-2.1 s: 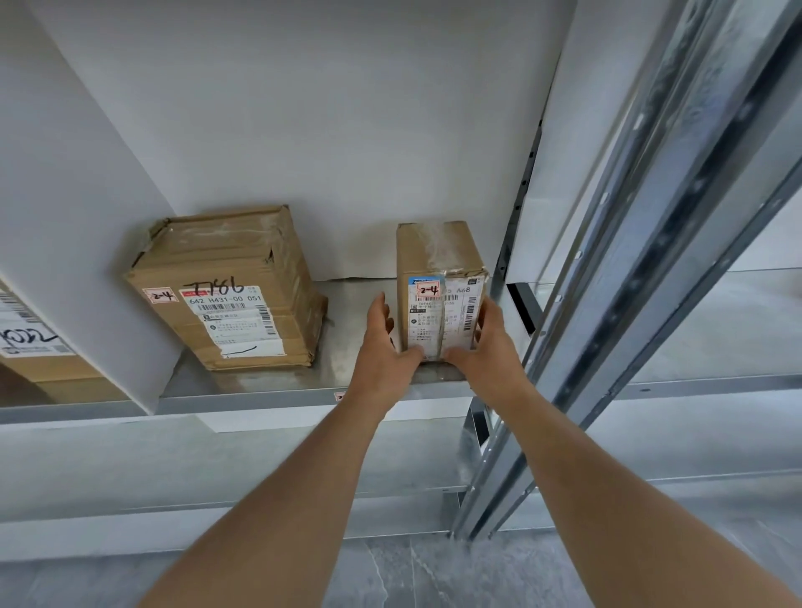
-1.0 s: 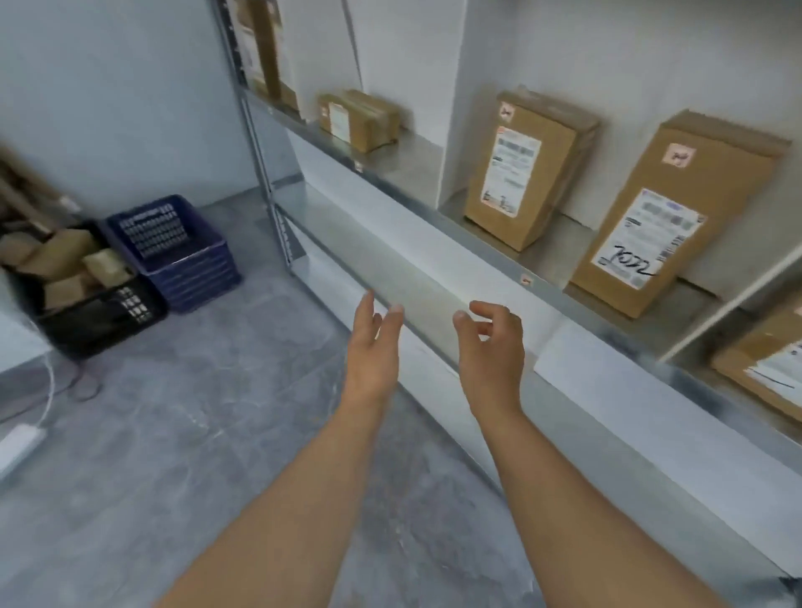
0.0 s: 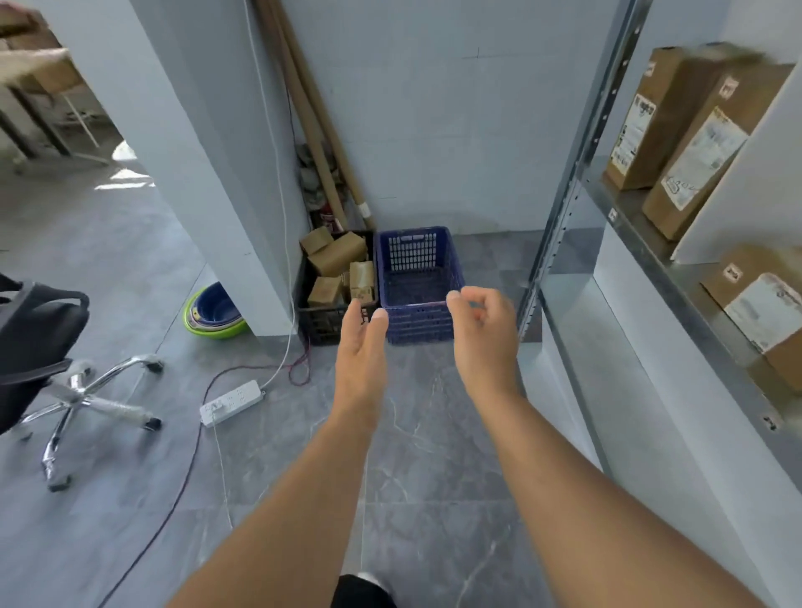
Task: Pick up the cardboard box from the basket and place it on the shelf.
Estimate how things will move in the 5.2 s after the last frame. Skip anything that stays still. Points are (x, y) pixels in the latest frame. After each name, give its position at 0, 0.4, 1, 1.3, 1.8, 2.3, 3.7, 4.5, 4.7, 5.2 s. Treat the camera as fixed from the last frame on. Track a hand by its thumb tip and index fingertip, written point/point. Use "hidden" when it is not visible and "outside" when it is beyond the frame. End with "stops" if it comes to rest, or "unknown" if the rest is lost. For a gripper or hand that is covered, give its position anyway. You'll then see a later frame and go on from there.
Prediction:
small cardboard box labeled 1-3: (316, 239) (316, 239) (316, 239) (316, 239) (316, 239) (315, 239) (338, 246) (365, 173) (375, 152) (430, 119)
left hand: (380, 309)/(357, 292) (342, 218)/(326, 216) (308, 163)/(298, 167) (310, 150)/(301, 155) (304, 187)/(301, 187) (298, 226)/(297, 232) (324, 227)/(334, 229) (344, 144)/(357, 147) (351, 124)/(366, 130) (390, 77)/(417, 93)
right hand: (452, 292)/(455, 292) (395, 205)/(401, 206) (346, 156)/(351, 159) (343, 143)/(347, 147) (333, 176)/(339, 185) (319, 213)/(325, 216) (341, 222)/(341, 228) (367, 145)/(367, 155) (376, 126)/(374, 135) (425, 87)/(423, 102)

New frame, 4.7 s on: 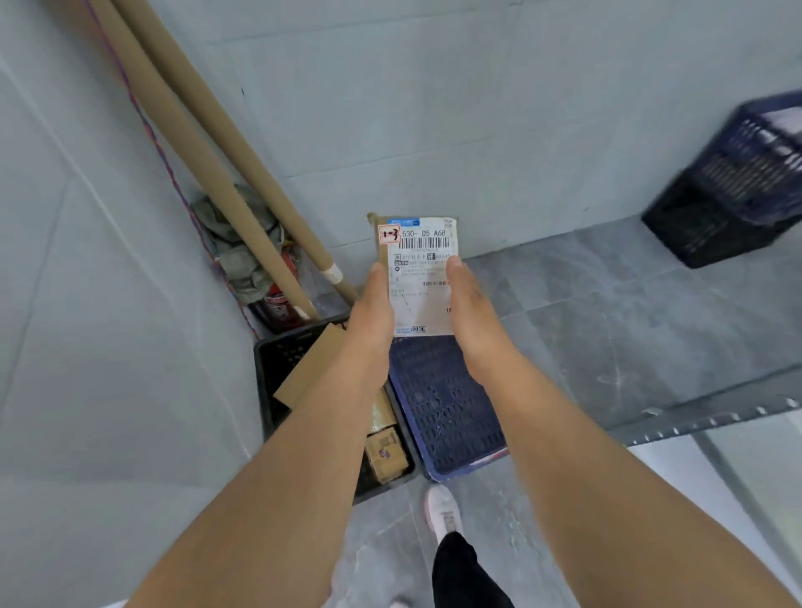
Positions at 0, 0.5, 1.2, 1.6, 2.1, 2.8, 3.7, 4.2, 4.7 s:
small cardboard box labeled 1-3: (417, 276) (722, 323) hidden hidden hidden hidden hidden hidden hidden
left hand: (384, 262)/(421, 268) (736, 287)/(801, 314) unknown
right hand: (453, 260)/(430, 264) outside/(788, 327) unknown

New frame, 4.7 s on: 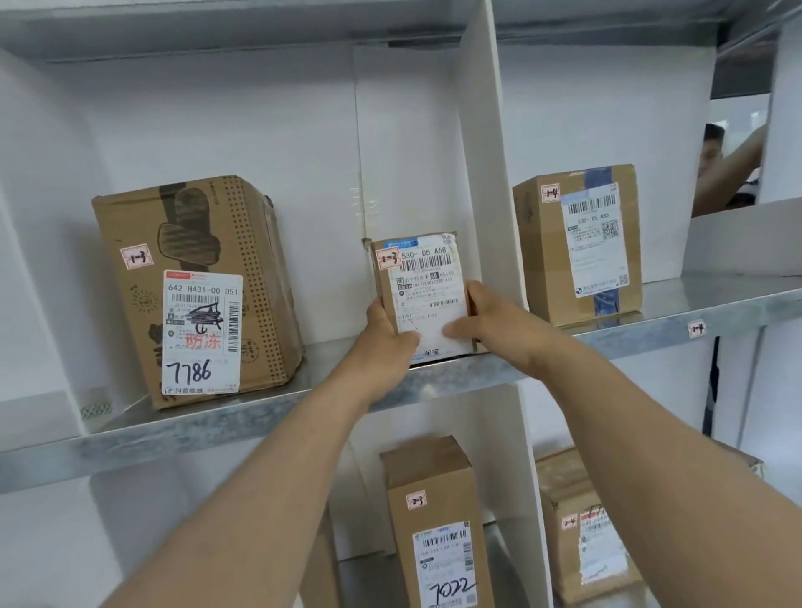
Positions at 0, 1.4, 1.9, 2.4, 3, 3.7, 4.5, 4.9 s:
left hand: (409, 330)/(394, 296) (397, 324)/(360, 297) (344, 348)/(314, 318) outside unknown
right hand: (444, 331)/(436, 299) (458, 338)/(461, 315) (387, 374)/(413, 318) outside unknown

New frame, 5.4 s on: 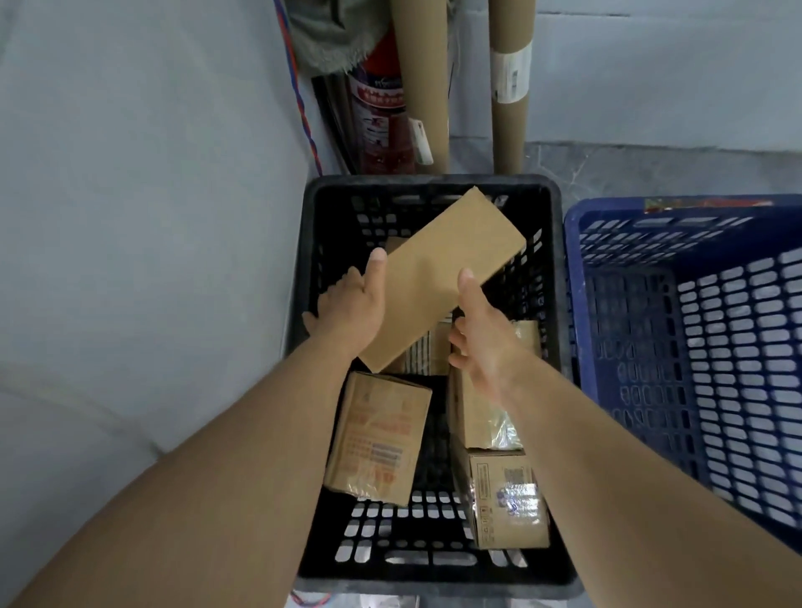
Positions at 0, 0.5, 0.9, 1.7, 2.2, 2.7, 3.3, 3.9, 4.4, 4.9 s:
long cardboard box labeled 1-2: (432, 276) (428, 296) (402, 323) (432, 332) (482, 328) outside hidden hidden hidden hidden
left hand: (373, 247)/(356, 260) (375, 313)/(383, 313) (345, 308)/(362, 330) (383, 313)/(416, 331) (419, 299)/(488, 339) outside unknown
right hand: (460, 272)/(449, 297) (404, 300)/(446, 315) (467, 307)/(449, 295) (485, 311)/(475, 343) (560, 298)/(504, 352) unknown

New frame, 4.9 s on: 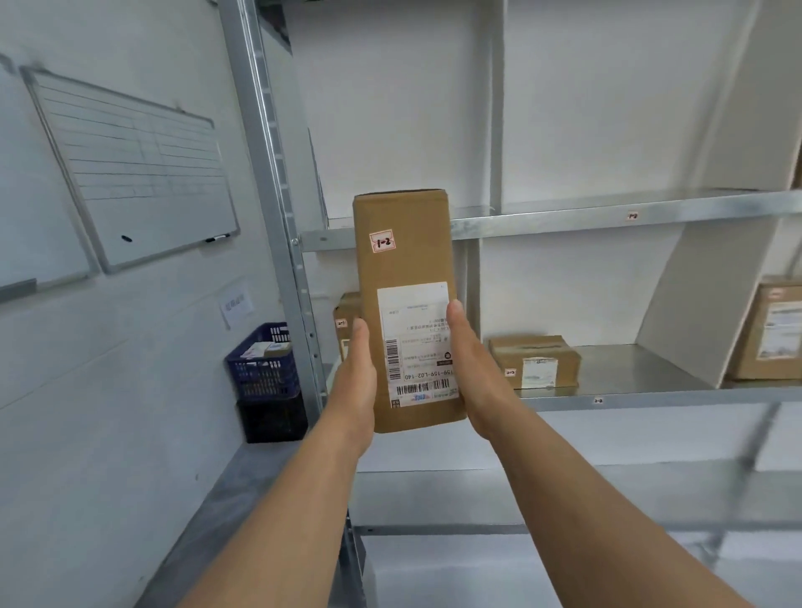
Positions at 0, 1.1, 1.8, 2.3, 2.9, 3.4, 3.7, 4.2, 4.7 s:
long cardboard box labeled 1-2: (409, 311) (656, 118) (607, 110) (582, 120) (573, 125) (572, 125) (570, 125) (589, 120) (589, 120)
left hand: (360, 320)/(401, 319) (575, 142)/(615, 150) (552, 120)/(587, 125) (554, 189)/(538, 135) (544, 192)/(533, 160) (541, 192)/(536, 167) (544, 188)/(515, 160) (559, 170)/(518, 142) (550, 184)/(513, 177)
right hand: (456, 300)/(413, 319) (680, 117)/(618, 149) (630, 106)/(579, 131) (583, 192)/(575, 151) (571, 192)/(568, 167) (571, 193)/(568, 171) (569, 189)/(581, 159) (584, 176)/(602, 143) (585, 188)/(578, 172)

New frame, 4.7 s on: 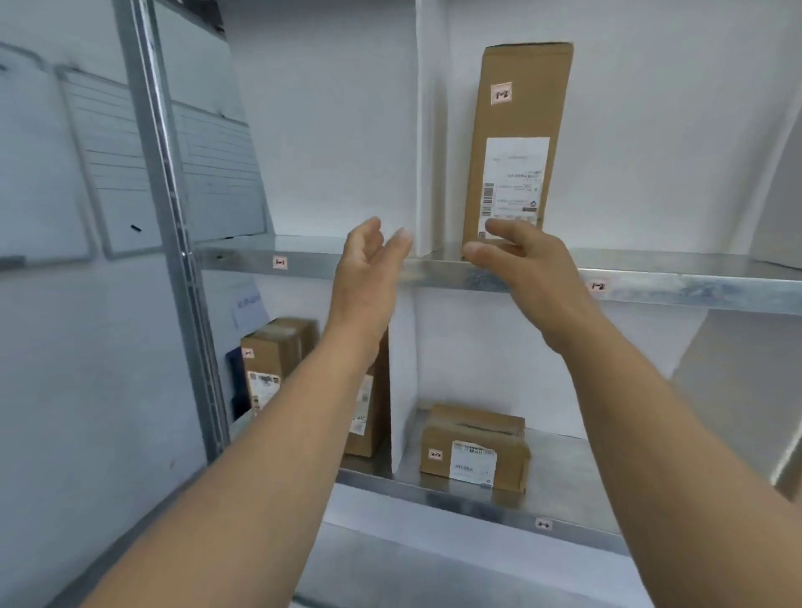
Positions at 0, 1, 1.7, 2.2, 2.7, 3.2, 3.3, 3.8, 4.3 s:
left hand: (405, 231)/(378, 215) outside outside outside outside outside outside outside outside
right hand: (464, 243)/(481, 219) outside outside outside outside outside outside outside outside

